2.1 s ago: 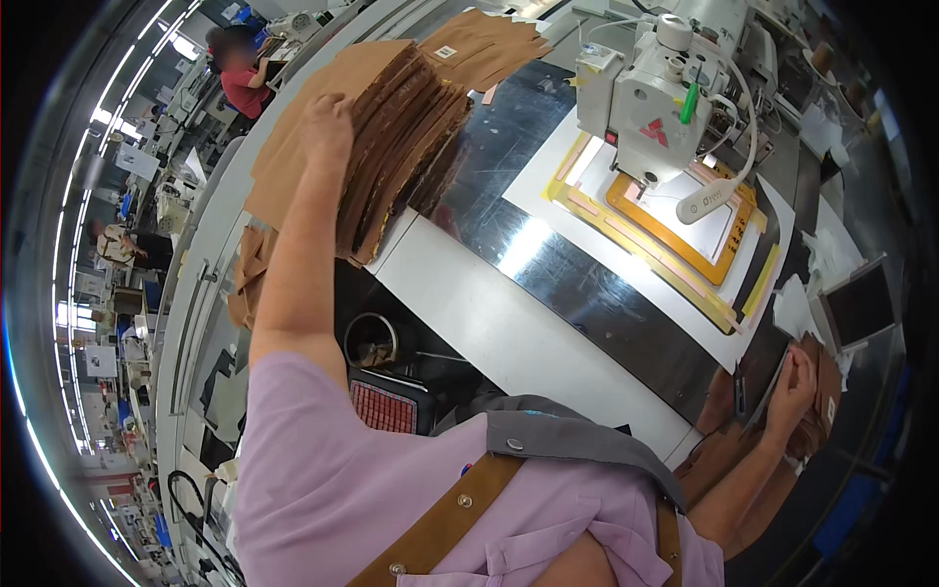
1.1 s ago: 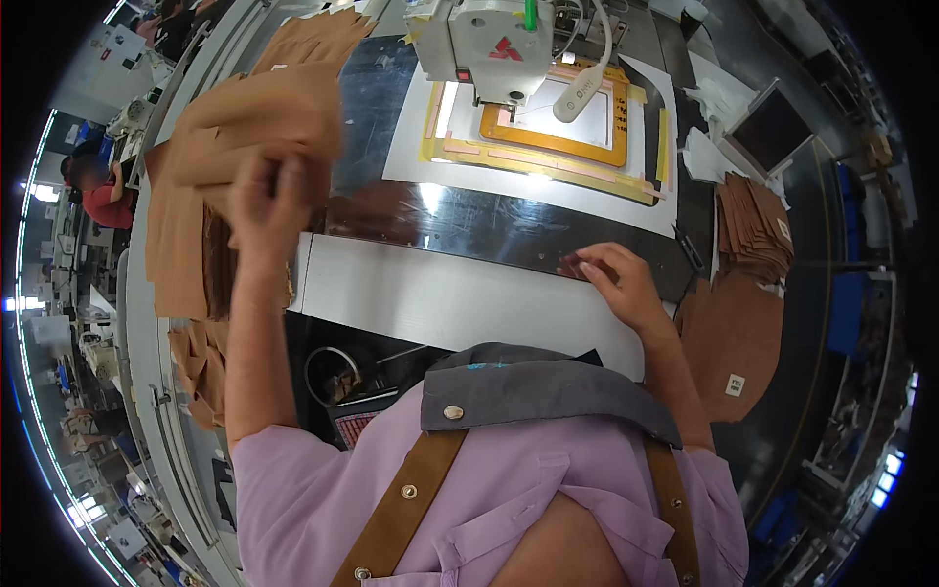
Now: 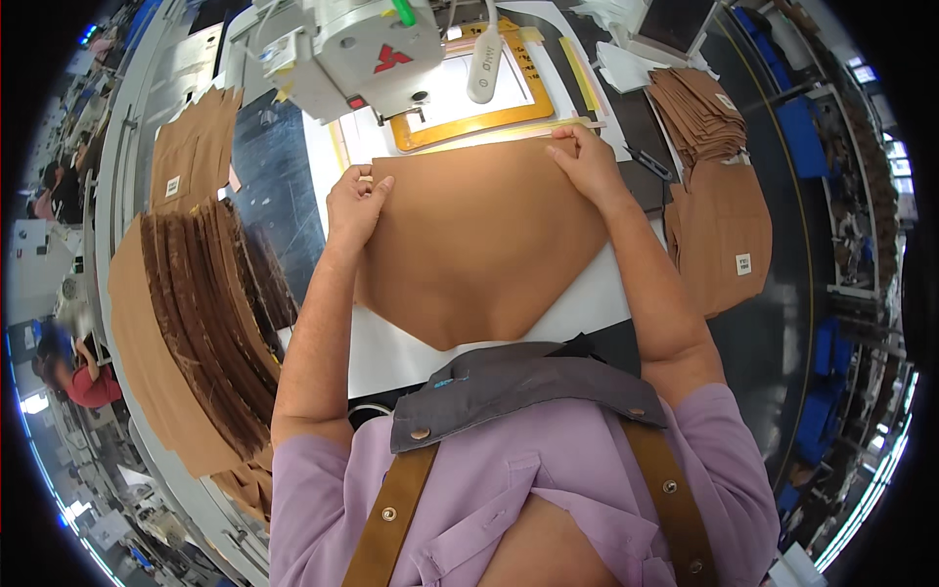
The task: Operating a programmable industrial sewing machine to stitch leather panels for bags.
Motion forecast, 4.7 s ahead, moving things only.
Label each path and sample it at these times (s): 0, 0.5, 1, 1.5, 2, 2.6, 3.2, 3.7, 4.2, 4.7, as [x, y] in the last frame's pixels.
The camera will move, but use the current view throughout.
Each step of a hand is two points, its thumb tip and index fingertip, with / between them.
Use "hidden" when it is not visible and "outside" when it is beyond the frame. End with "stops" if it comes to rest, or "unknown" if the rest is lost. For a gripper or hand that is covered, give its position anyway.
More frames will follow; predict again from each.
large brown fabric panel: [477, 235] [482, 234] [493, 231] [492, 231] [476, 181] [479, 125] [446, 106] [452, 110] [458, 105] [456, 102]
left hand: [389, 180]/[377, 176] [376, 171]/[368, 182] [386, 174]/[376, 174] [376, 172]/[368, 161] [343, 132]/[336, 126] [296, 188]/[286, 178] [397, 204]/[368, 165] [401, 214]/[369, 180] stops
right hand: [547, 149]/[558, 137] [549, 121]/[551, 110] [554, 113]/[554, 110] [553, 110]/[555, 110] [526, 57]/[529, 56] [530, 0]/[536, 1] [574, 153]/[578, 119] [579, 150]/[582, 118] [583, 147]/[591, 119] [584, 144]/[597, 117]

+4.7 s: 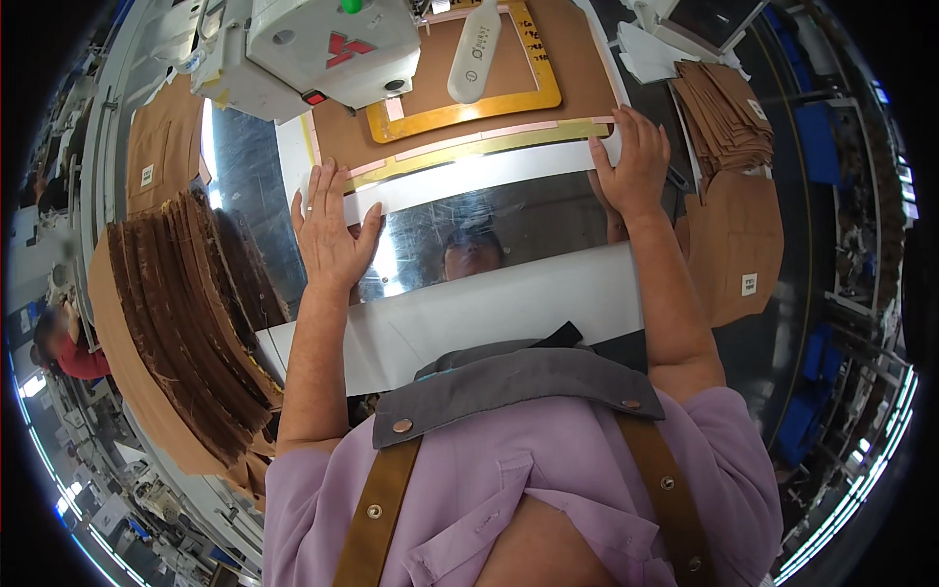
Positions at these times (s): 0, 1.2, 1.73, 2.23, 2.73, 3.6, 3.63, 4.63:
left hand: [376, 207]/[343, 168] [356, 206]/[330, 167] [355, 206]/[329, 168] [351, 206]/[321, 163] [346, 213]/[321, 173] [330, 217]/[289, 177] stops
right hand: [595, 139]/[613, 109] [584, 139]/[597, 105] [584, 138]/[597, 104] [579, 138]/[599, 102] [691, 32]/[713, 26] [693, 26]/[711, 20] [692, 26]/[711, 20] [685, 25]/[705, 25]

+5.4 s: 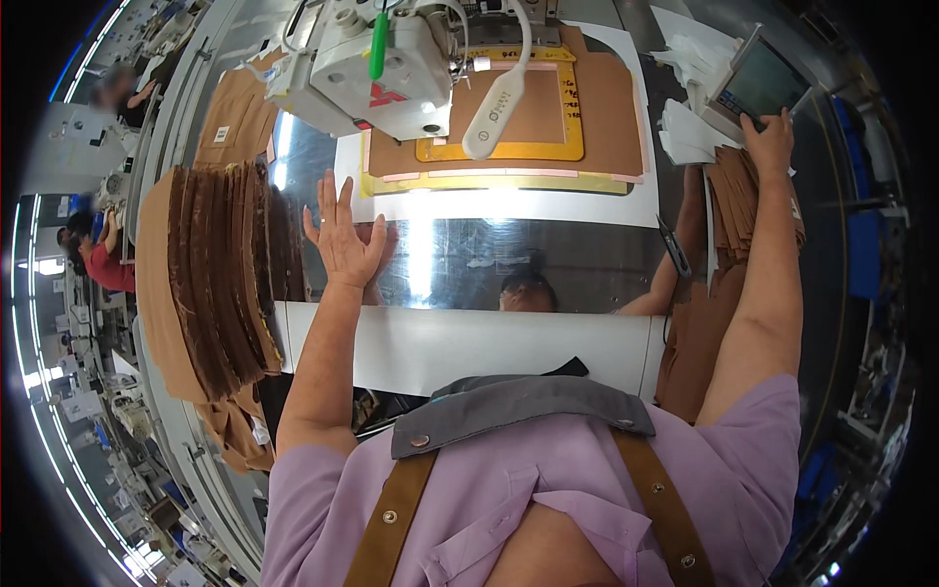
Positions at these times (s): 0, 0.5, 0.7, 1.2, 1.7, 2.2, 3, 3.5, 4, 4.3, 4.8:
small brown pocket piece with white label: [792, 205] [792, 205] [792, 205] [792, 205] [792, 205] [792, 205] [765, 189] [777, 293] [589, 276] [578, 278] [551, 273]
left hand: [379, 220]/[348, 179] [379, 220]/[351, 180] [383, 220]/[355, 179] [410, 207]/[390, 175] [411, 209]/[392, 177] [424, 209]/[414, 180] [394, 197]/[384, 173] [475, 218]/[477, 189] [563, 230]/[548, 199] [549, 235]/[539, 214] [515, 224]/[514, 221]
right hand: [744, 116]/[763, 118] [745, 115]/[767, 118] [750, 115]/[769, 117] [628, 161]/[632, 139] [501, 168]/[498, 137] [476, 111]/[470, 98] [761, 184]/[769, 180] [793, 216]/[796, 221] [593, 243]/[605, 224] [565, 233]/[569, 224] [533, 230]/[536, 222]

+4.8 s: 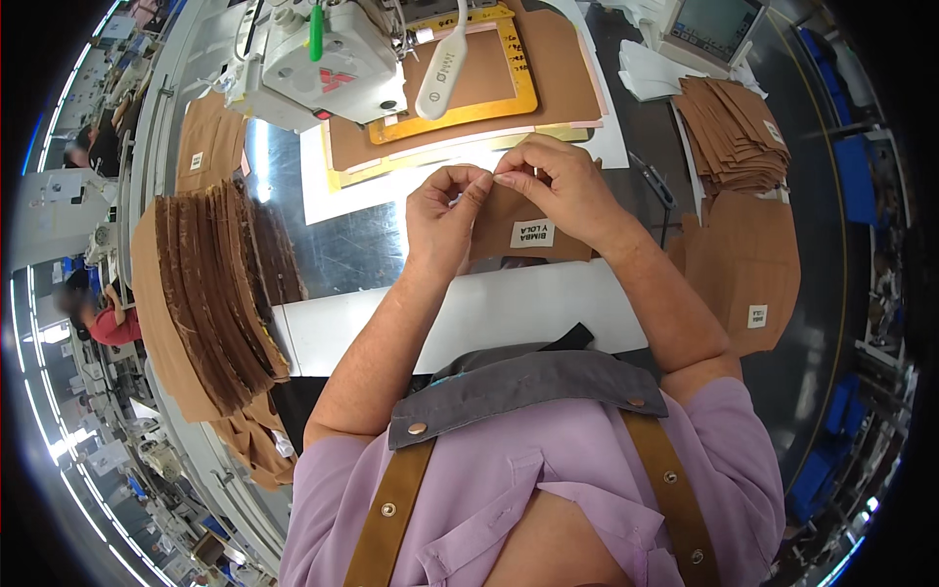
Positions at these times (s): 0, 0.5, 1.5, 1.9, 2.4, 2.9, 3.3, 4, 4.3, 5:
small brown pocket piece with white label: [531, 220] [500, 161] [559, 209] [559, 235] [554, 252] [534, 259] [535, 253] [538, 234] [522, 221] [522, 212]
left hand: [486, 178]/[485, 177] [370, 156]/[369, 153] [328, 201]/[303, 185] [326, 199]/[302, 185] [335, 198]/[310, 173] [351, 197]/[335, 166] [347, 199]/[322, 172] [412, 199]/[410, 174] [455, 207]/[451, 200] [461, 198]/[459, 197]
right hand: [505, 180]/[506, 172] [453, 123]/[461, 121] [520, 179]/[523, 178] [528, 201]/[532, 200] [525, 217]/[531, 215] [518, 221]/[524, 217] [517, 217]/[525, 214] [493, 208]/[498, 203] [464, 196]/[473, 193] [477, 188]/[480, 183]

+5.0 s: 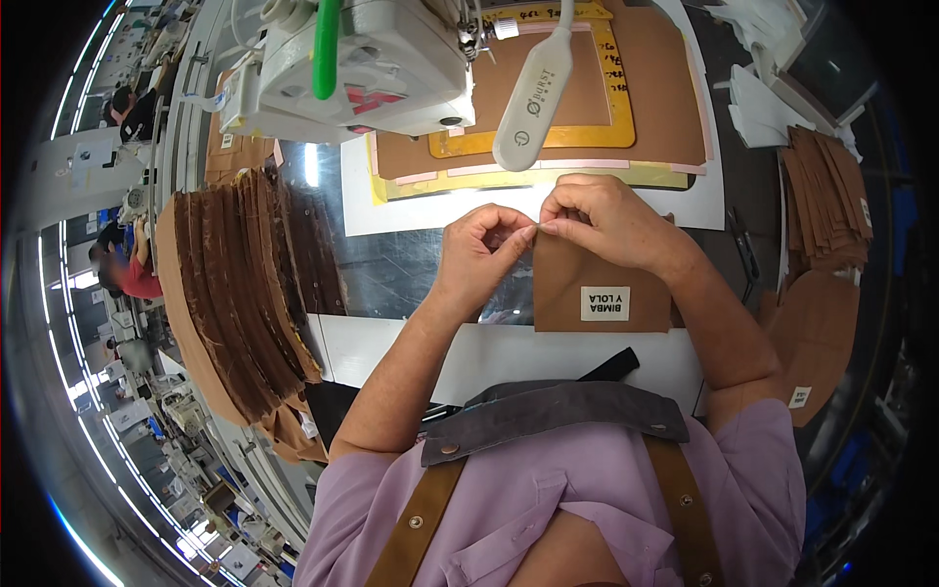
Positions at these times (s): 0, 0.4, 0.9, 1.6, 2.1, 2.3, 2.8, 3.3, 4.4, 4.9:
small brown pocket piece with white label: [602, 279] [597, 284] [594, 139] [540, 99] [544, 87] [544, 84] [545, 82] [548, 81] [560, 83] [575, 70]
left hand: [529, 232]/[527, 229] [525, 232]/[523, 230] [385, 128]/[378, 119] [449, 61]/[448, 56] [459, 55]/[452, 50] [458, 51]/[451, 48] [451, 61]/[442, 53] [465, 62]/[453, 57] [444, 64]/[439, 59] [434, 80]/[432, 74]
right hand: [550, 228]/[554, 220] [546, 228]/[550, 220] [515, 83]/[517, 82] [508, 46]/[504, 45] [551, 43]/[564, 42] [552, 41]/[566, 40] [583, 35]/[590, 37] [598, 39]/[605, 40] [601, 40]/[592, 30] [491, 82]/[484, 65]

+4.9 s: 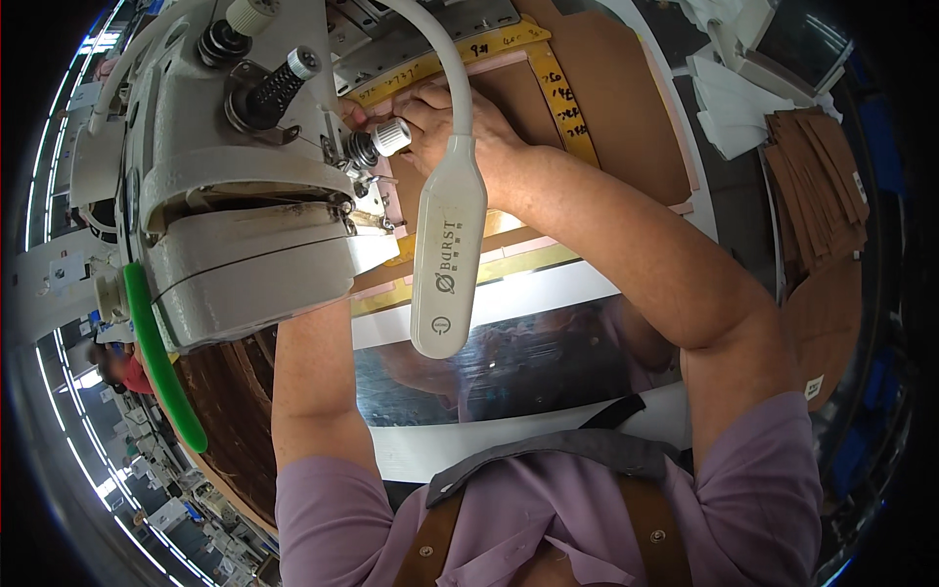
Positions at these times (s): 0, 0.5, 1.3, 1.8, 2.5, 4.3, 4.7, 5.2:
small brown pocket piece with white label: [506, 117] [399, 235] [383, 307] stops
left hand: [355, 165]/[350, 158] [338, 185]/[335, 178] [460, 249]/[418, 217] [460, 251]/[422, 215] [457, 248]/[418, 216] [484, 261]/[439, 217] [487, 306]/[443, 256] [494, 352]/[456, 297]
right hand: [416, 153]/[404, 133] [399, 167]/[403, 127] [418, 157]/[411, 109] [414, 155]/[414, 111] [435, 130]/[432, 95] [416, 156]/[405, 112] [432, 171]/[413, 140] [454, 219]/[437, 187]

